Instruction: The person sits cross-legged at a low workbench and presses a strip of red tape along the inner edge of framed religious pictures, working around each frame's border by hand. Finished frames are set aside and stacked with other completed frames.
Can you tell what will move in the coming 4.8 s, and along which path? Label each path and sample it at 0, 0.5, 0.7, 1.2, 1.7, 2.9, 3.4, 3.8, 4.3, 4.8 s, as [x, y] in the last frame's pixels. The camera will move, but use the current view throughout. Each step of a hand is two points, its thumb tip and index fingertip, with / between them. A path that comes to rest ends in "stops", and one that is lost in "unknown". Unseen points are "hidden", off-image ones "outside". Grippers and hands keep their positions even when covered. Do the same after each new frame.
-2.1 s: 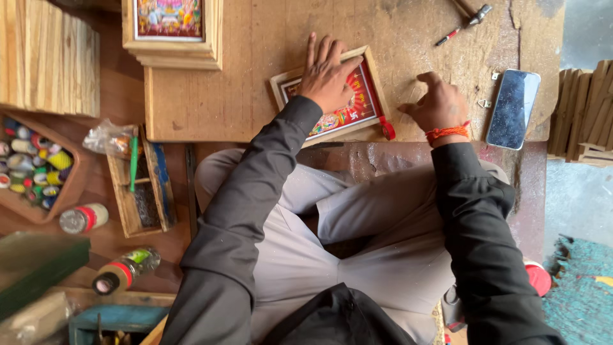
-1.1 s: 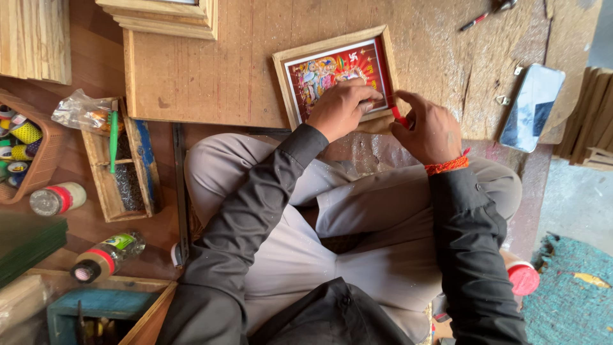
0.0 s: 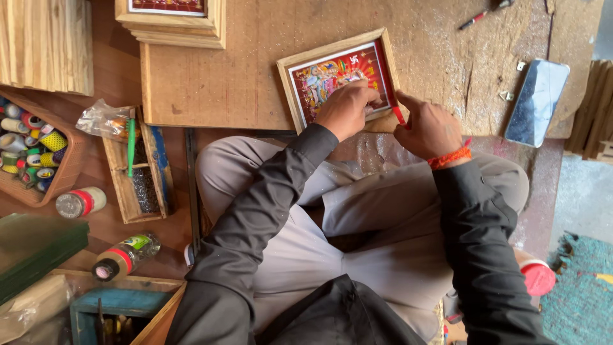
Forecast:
red tape roll: [407, 124] [404, 125] [418, 108] [422, 93] [405, 92] hidden [401, 114] stops
left hand: [367, 108]/[376, 103] [346, 88]/[343, 80] [325, 57]/[330, 52] [319, 129]/[316, 117] [400, 108]/[397, 98] [381, 44]/[374, 47] [371, 94]/[388, 93] [366, 56]/[378, 59] [354, 59]/[356, 40] [337, 92]/[334, 88]
right hand: [404, 130]/[399, 92] [406, 124]/[418, 81] [419, 103]/[439, 67] [425, 89]/[440, 58] [407, 95]/[408, 79] [402, 125]/[395, 103] [392, 123]/[404, 88] stops

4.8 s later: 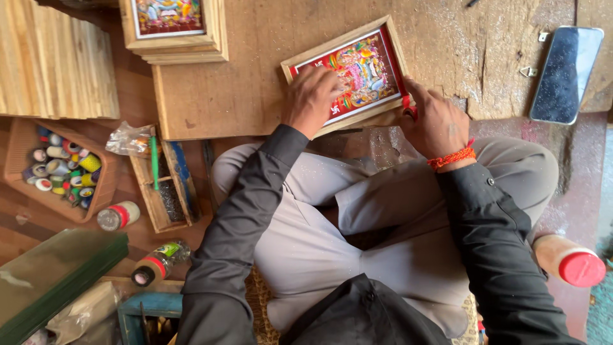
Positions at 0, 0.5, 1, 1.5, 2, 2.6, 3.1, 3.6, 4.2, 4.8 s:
red tape roll: [410, 108] [411, 108] [410, 126] [428, 92] [425, 91] [430, 87] [403, 97] [408, 116] stops
wood-framed religious picture: [347, 77] [345, 77] [343, 79] [343, 79] outside hidden hidden hidden hidden hidden
wood-framed religious picture: [170, 16] [170, 16] [170, 16] [170, 16] [170, 16] [278, 16] [337, 87] stops
left hand: [339, 90]/[336, 87] [376, 95]/[386, 91] [360, 93]/[370, 86] [289, 106]/[283, 92] [294, 16]/outside [292, 73]/[290, 55] [399, 118]/[395, 106] [376, 47]/[367, 51] [373, 40]/[366, 46] [366, 35]/[361, 32]
right hand: [402, 115]/[406, 78] [411, 112]/[405, 76] [408, 122]/[411, 77] [430, 88]/[454, 43] [424, 88]/[449, 42] [431, 83]/[457, 40] [400, 95]/[418, 54] [402, 114]/[407, 111] [401, 115]/[394, 97] [396, 116]/[401, 87]

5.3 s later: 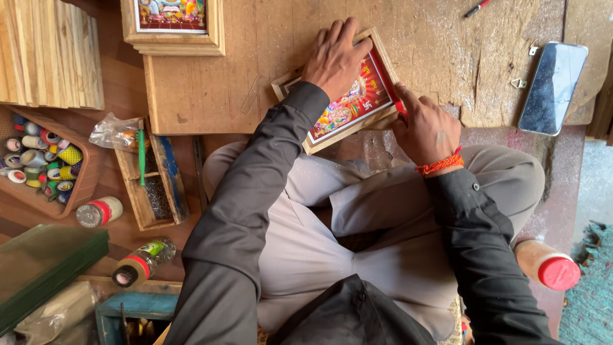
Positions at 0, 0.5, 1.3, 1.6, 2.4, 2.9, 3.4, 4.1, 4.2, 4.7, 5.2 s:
red tape roll: [402, 111] [402, 110] [403, 112] [403, 113] [405, 116] [404, 126] [422, 94] [399, 98] [397, 99] [414, 110] [424, 89]
wood-framed religious picture: [339, 91] [338, 97] [338, 92] [337, 92] [337, 89] [334, 88] [331, 71] [332, 93] stops
left hand: [356, 54]/[364, 44] [365, 70]/[379, 74] [256, 93]/[241, 79] [250, 88]/[242, 85] [378, 101]/[383, 97] [377, 94]/[372, 90] [301, 93]/[303, 79] [385, 126]/[381, 114] [387, 113]/[386, 105] [359, 28]/[351, 33] [377, 82]/[409, 101]
right hand: [396, 119]/[398, 82] [398, 119]/[397, 84] [393, 124]/[397, 86] [397, 121]/[398, 85] [400, 122]/[396, 83] [403, 125]/[404, 84] [421, 91]/[447, 51] [393, 100]/[416, 58] [393, 104]/[410, 64] [407, 110]/[411, 107] [423, 88]/[430, 75]

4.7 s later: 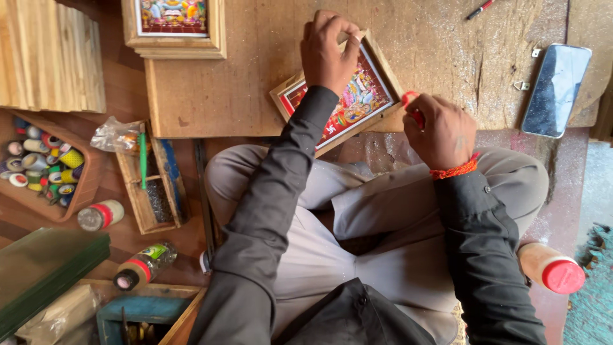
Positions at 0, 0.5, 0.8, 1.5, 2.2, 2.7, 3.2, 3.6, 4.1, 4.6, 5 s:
red tape roll: [417, 113] [427, 92] [424, 92] hidden hidden hidden [403, 107] stops
left hand: [360, 31]/[353, 37] [380, 86]/[411, 104] [391, 101]/[396, 103] [358, 43]/[359, 39] [354, 43]/[358, 39] [355, 40]/[360, 23] [359, 74]/[359, 43] [376, 89]/[374, 76] [374, 80]/[379, 76] [357, 88]/[344, 51] [325, 109]/[321, 78]
right hand: [409, 113]/[414, 110] [426, 92]/[433, 78] [422, 92]/[430, 78] [399, 116]/[392, 102] [398, 115]/[391, 100] [394, 112]/[389, 99] [394, 115]/[395, 91] [395, 119]/[396, 90] [401, 117]/[400, 91] stops

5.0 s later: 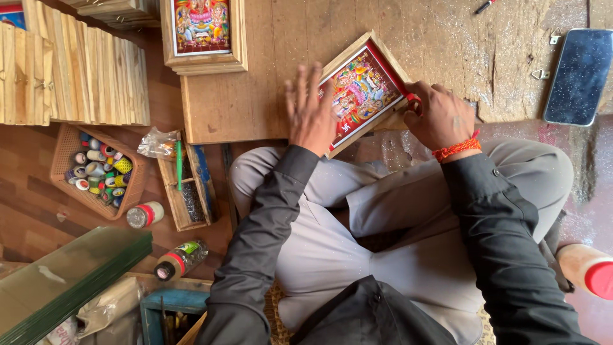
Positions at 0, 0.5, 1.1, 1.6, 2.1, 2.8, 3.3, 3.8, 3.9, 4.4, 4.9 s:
red tape roll: [414, 102] [415, 103] [417, 103] [417, 113] [436, 84] [503, 60] [482, 61] [472, 67] [477, 64] [435, 82] [414, 91]
wood-framed religious picture: [352, 94] [351, 93] [350, 92] [349, 90] [349, 91] [386, 69] outside outside stops
wood-framed religious picture: [201, 24] [201, 24] [201, 24] [201, 24] [201, 24] [201, 24] [201, 24] [203, 9] [247, 10] [357, 98] [350, 97]
left hand: [337, 110]/[332, 80] [331, 102]/[329, 96] [388, 99]/[394, 93] [372, 87]/[376, 78] [349, 156]/[340, 124] [323, 71]/[323, 70] outside [244, 46]/[237, 39] [274, 66]/[267, 56] [361, 146]/[357, 130] [388, 100]/[391, 96]
right hand: [410, 112]/[407, 87] [410, 111]/[406, 88] [404, 106]/[406, 86] [417, 108]/[416, 81] [443, 79]/[457, 43] [510, 54]/[552, 22] [488, 55]/[518, 23] [476, 60]/[502, 32] [482, 60]/[509, 31] [438, 78]/[449, 51] [411, 92]/[413, 77]

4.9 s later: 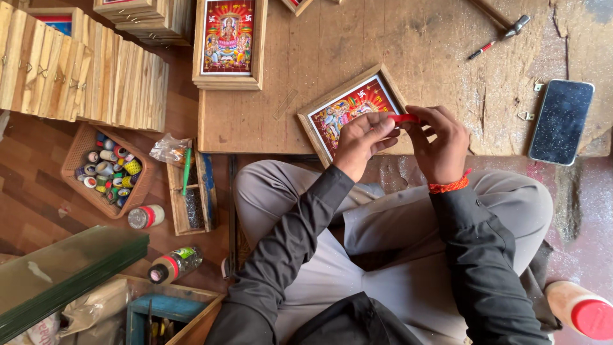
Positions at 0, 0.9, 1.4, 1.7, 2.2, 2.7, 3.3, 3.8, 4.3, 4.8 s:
red tape roll: [410, 119] [407, 129] [407, 128] [407, 128] [409, 127] [409, 131] [411, 134] [411, 133] [412, 135] [416, 141]
left hand: [387, 126]/[389, 123] [379, 72]/[374, 74] [380, 74]/[375, 75] [392, 107]/[393, 100] [371, 85]/[377, 74] [327, 92]/[322, 72] [315, 110]/[316, 103] [378, 128]/[388, 121] [378, 129]/[390, 123] [372, 127]/[374, 117]
right hand: [407, 119]/[409, 106] [408, 131]/[404, 121] [406, 136]/[402, 122] [407, 134]/[410, 110] [407, 137]/[406, 110] [405, 139]/[404, 111] [405, 137]/[404, 111] [407, 134]/[404, 108] [409, 144]/[404, 110] [409, 152]/[406, 114]

